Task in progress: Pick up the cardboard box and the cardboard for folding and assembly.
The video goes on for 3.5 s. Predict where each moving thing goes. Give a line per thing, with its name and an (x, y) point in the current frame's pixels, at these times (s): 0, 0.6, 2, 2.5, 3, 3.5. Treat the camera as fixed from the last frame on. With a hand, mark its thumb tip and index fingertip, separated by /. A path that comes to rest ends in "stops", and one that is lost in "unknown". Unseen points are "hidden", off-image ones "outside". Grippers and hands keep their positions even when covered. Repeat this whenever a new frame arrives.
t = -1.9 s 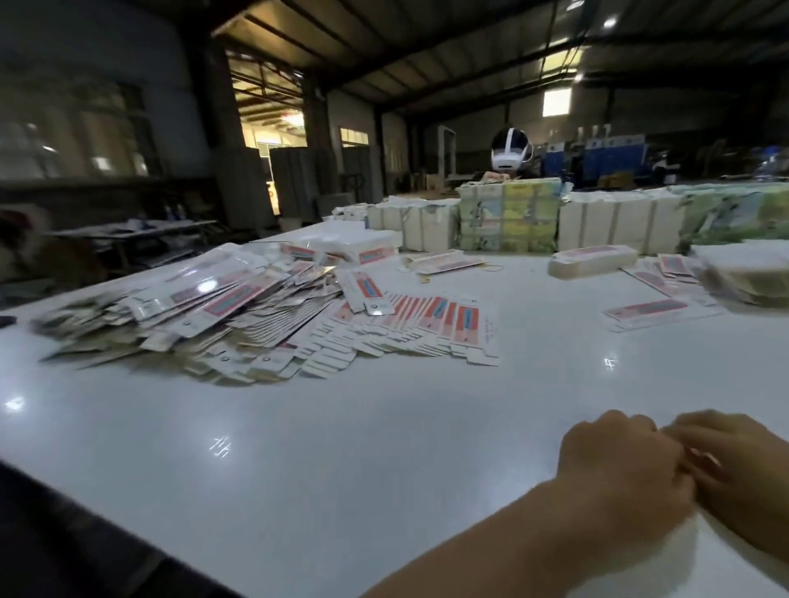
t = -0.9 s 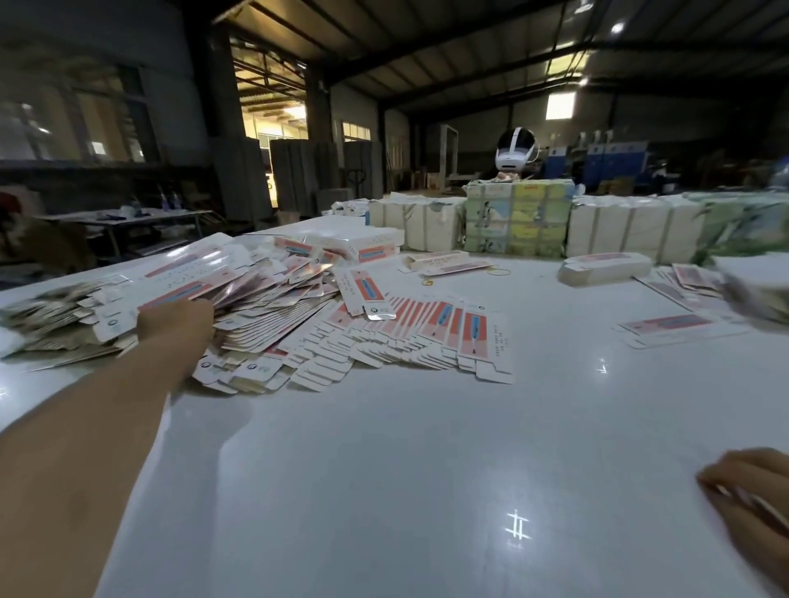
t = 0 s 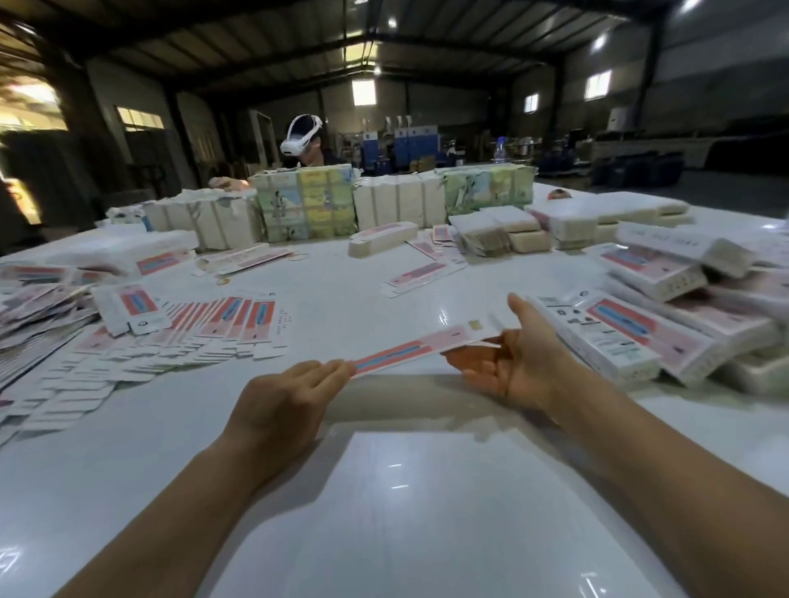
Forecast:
pink and white toothbrush carton: (401, 353) (379, 368) (350, 378) (353, 390) stops
left hand: (317, 405)/(342, 371) (425, 375)/(403, 327) (408, 375)/(374, 334) (424, 387)/(390, 343) (417, 379)/(382, 338) (422, 382)/(387, 326)
right hand: (491, 307)/(454, 341) (453, 347)/(432, 350) (444, 332)/(460, 281) (431, 352)/(414, 354) (433, 333)/(404, 337) (442, 353)/(414, 345)

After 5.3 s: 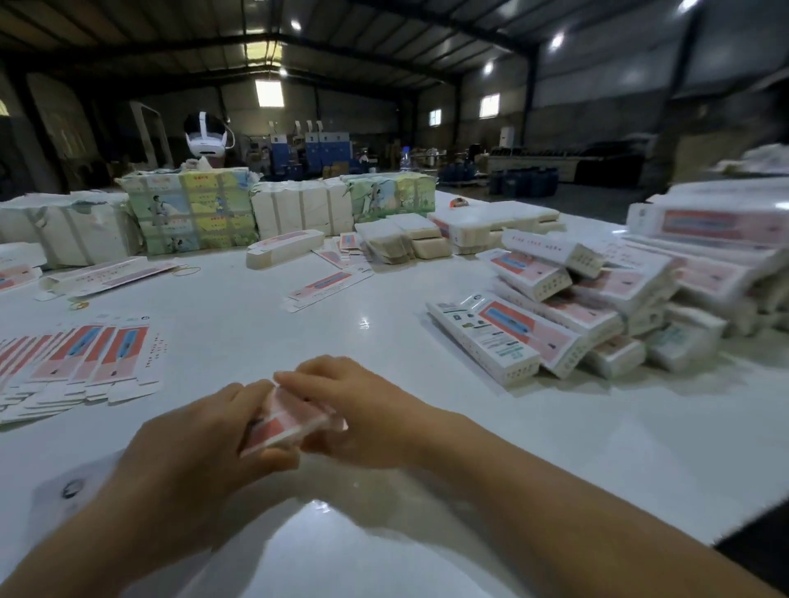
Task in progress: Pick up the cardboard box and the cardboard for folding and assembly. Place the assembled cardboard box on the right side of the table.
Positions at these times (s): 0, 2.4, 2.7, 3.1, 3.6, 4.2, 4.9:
pink and white toothbrush carton: hidden hidden (88, 306) (220, 459) (175, 469) (52, 489) (73, 512)

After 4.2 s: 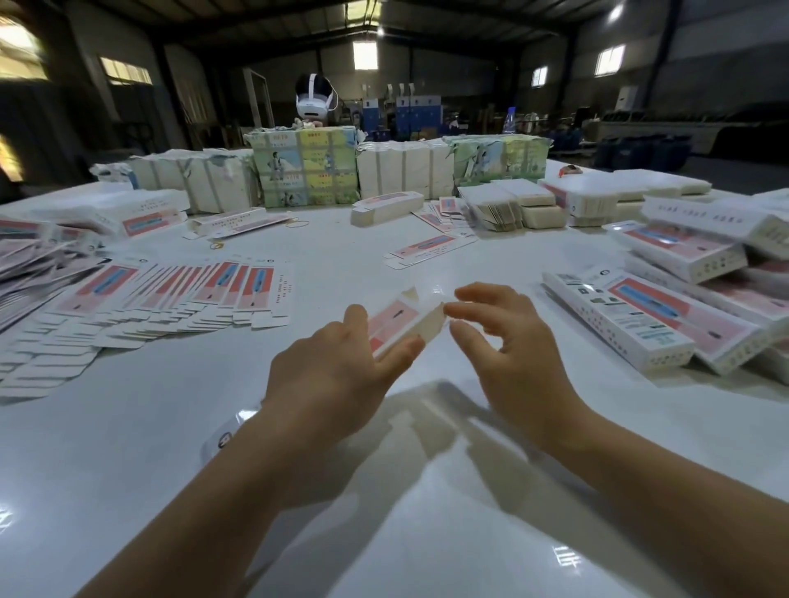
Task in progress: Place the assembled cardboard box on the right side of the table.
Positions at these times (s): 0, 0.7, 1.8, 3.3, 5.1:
pink and white toothbrush carton: (339, 370) (344, 399) (350, 392) (343, 396) outside
left hand: (420, 340)/(373, 335) (452, 365)/(394, 352) (454, 365)/(397, 344) (455, 366)/(396, 321) (451, 389)/(436, 375)
right hand: (454, 322)/(437, 309) (455, 346)/(437, 287) (452, 307)/(428, 347) (463, 346)/(417, 345) outside

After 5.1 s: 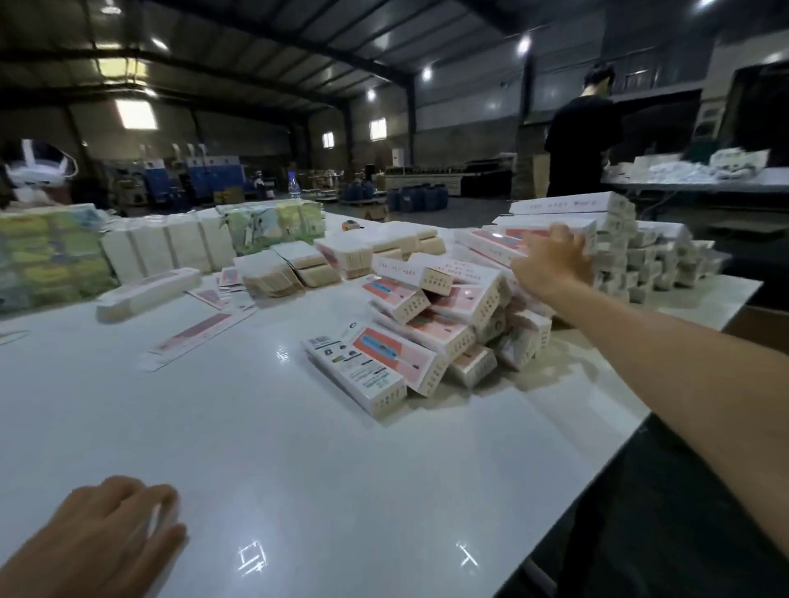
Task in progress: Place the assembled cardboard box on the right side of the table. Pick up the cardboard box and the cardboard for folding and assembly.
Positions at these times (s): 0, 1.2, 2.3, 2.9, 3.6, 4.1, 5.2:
pink and white toothbrush carton: hidden outside (96, 496) (50, 522) outside (12, 579) outside
left hand: (187, 516)/(181, 499) outside (116, 533)/(118, 451) (124, 556)/(94, 447) (127, 553)/(76, 417) (156, 594)/(113, 471) (131, 488)/(64, 465)
right hand: (525, 260)/(525, 237) (144, 494)/(131, 496) (197, 439)/(178, 450) (202, 455)/(146, 388) (152, 451)/(123, 467) (152, 540)/(122, 545) (158, 470)/(152, 447)

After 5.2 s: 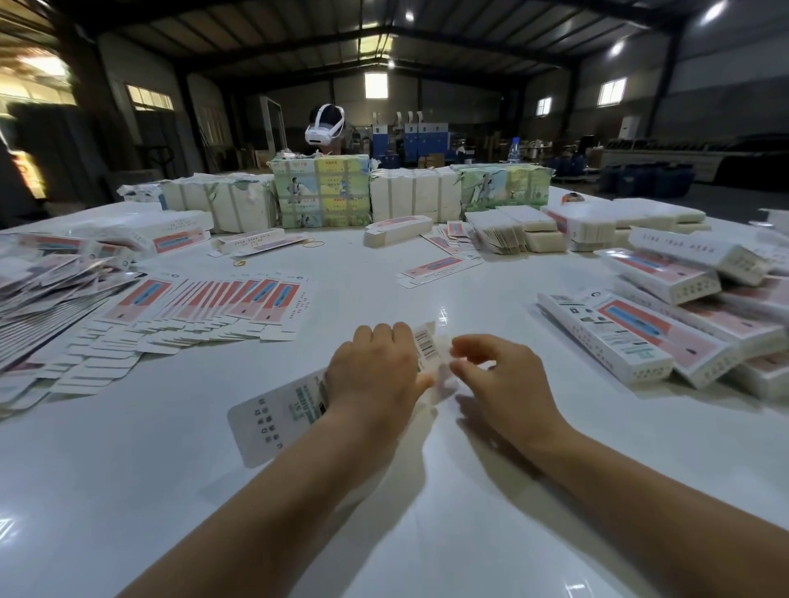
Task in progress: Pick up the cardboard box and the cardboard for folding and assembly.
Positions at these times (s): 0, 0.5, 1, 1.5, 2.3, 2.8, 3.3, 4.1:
pink and white toothbrush carton: (345, 392) (359, 387) (360, 378) (359, 382) (372, 376) (370, 377) (371, 371) (367, 370)
left hand: (437, 357)/(403, 325) (439, 388)/(410, 332) (442, 361)/(418, 306) (440, 372)/(412, 306) (437, 403)/(415, 327) (426, 394)/(407, 324) (423, 393)/(413, 316) (414, 396)/(412, 317)
right hand: (455, 353)/(451, 335) (457, 359)/(463, 351) (469, 336)/(448, 324) (468, 342)/(445, 335) (477, 333)/(458, 341) (460, 332)/(445, 330) (474, 345)/(452, 329) (464, 339)/(447, 333)

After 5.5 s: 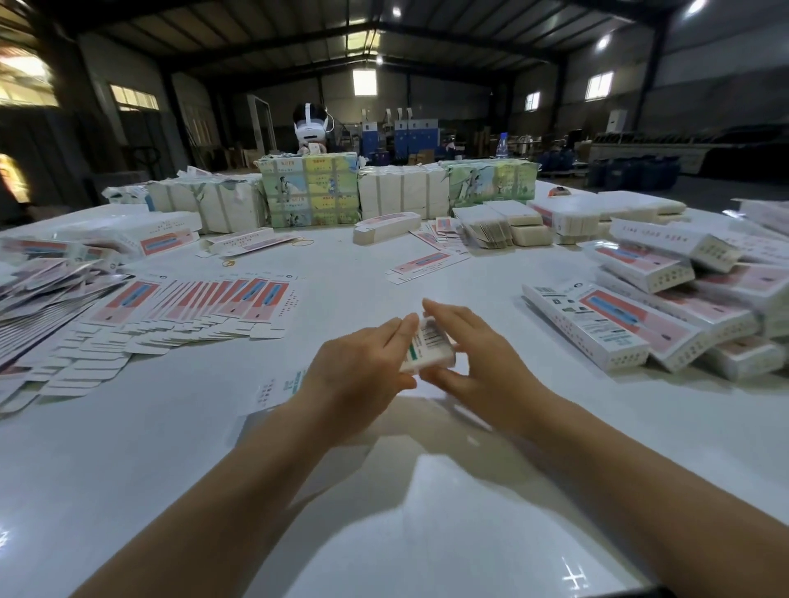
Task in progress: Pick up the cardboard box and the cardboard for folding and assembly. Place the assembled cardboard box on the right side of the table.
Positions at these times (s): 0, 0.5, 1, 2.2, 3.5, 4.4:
pink and white toothbrush carton: (364, 367) (502, 209) outside hidden hidden hidden
pink and white toothbrush carton: (271, 300) (271, 300) (271, 300) (273, 293) (391, 364) (384, 368)
left hand: (395, 395)/(396, 324) (435, 374)/(418, 364) (441, 385)/(442, 376) (279, 302)/(231, 285) (444, 406)/(422, 312) (432, 406)/(424, 337)
right hand: (416, 370)/(421, 296) (544, 234)/(559, 193) outside (435, 356)/(429, 358) (463, 360)/(438, 343) (459, 353)/(446, 357)

